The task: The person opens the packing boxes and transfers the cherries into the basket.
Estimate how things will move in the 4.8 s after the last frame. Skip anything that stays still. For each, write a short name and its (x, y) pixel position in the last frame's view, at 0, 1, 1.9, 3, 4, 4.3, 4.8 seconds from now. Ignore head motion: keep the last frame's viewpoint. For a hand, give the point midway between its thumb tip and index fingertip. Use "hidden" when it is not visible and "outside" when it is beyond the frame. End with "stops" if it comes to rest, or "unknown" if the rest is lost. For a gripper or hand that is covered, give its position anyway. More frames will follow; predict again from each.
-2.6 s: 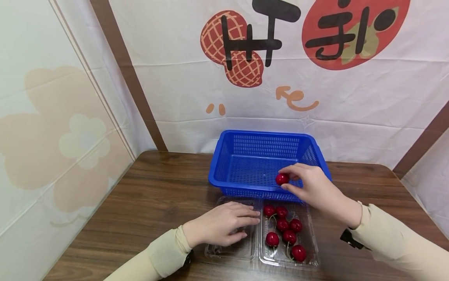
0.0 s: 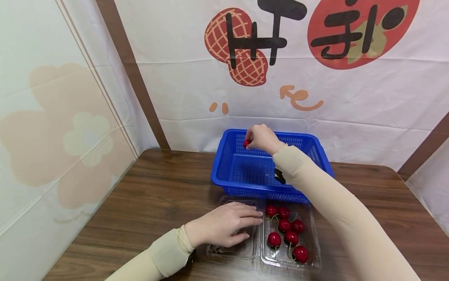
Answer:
red cherry: (247, 144) (239, 159) (237, 166) stops
right hand: (237, 146) (229, 160) (227, 166) stops

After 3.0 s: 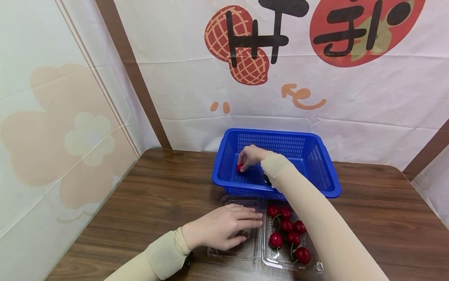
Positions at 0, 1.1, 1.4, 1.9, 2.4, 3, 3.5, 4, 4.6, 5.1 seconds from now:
right hand: (231, 168) (229, 167) (229, 167) (230, 165) (229, 164) (237, 159) (245, 161) (253, 162) (264, 168) (269, 185)

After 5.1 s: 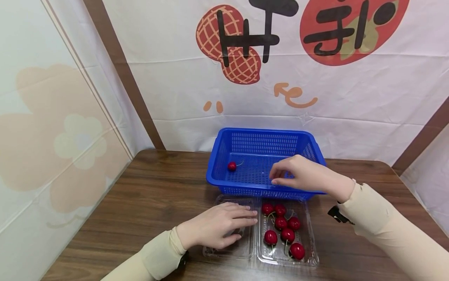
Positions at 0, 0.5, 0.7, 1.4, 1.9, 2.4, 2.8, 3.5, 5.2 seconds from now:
red cherry: (270, 237) (270, 237) (270, 237) (270, 237) (270, 237) (270, 237) (270, 236) (271, 235) (281, 200)
right hand: (262, 183) (266, 199) (267, 205) (267, 222) (263, 231) (260, 238) (260, 239) (261, 238) (268, 202)

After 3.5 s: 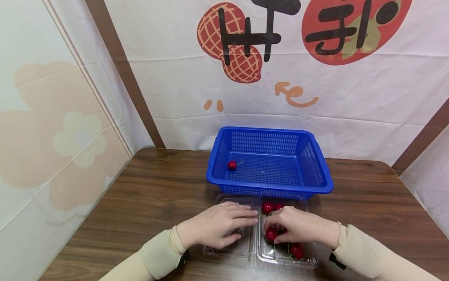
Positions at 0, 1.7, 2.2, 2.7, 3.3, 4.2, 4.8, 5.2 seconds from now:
red cherry: (272, 234) (281, 200) (279, 188) (277, 176) (275, 167) (267, 157) (263, 154) (259, 155)
right hand: (261, 237) (269, 201) (267, 190) (266, 179) (263, 169) (255, 160) (251, 156) (249, 157)

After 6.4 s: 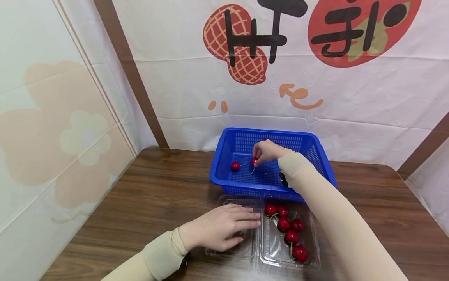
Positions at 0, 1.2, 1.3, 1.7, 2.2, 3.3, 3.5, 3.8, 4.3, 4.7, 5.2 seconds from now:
red cherry: (254, 162) (249, 166) (248, 166) stops
right hand: (245, 161) (239, 166) (239, 166) (238, 166) (238, 165) (239, 166) (240, 166) (242, 164) (249, 161) (253, 160) (258, 159)

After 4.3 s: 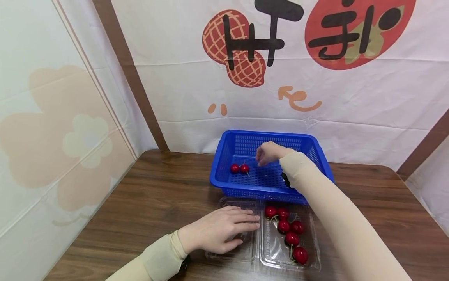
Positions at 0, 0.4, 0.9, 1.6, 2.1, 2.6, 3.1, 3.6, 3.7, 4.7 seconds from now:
right hand: (249, 163) (253, 162) (257, 160) (263, 163) (266, 168) (269, 176) (276, 183) (282, 193) (283, 195) (286, 224)

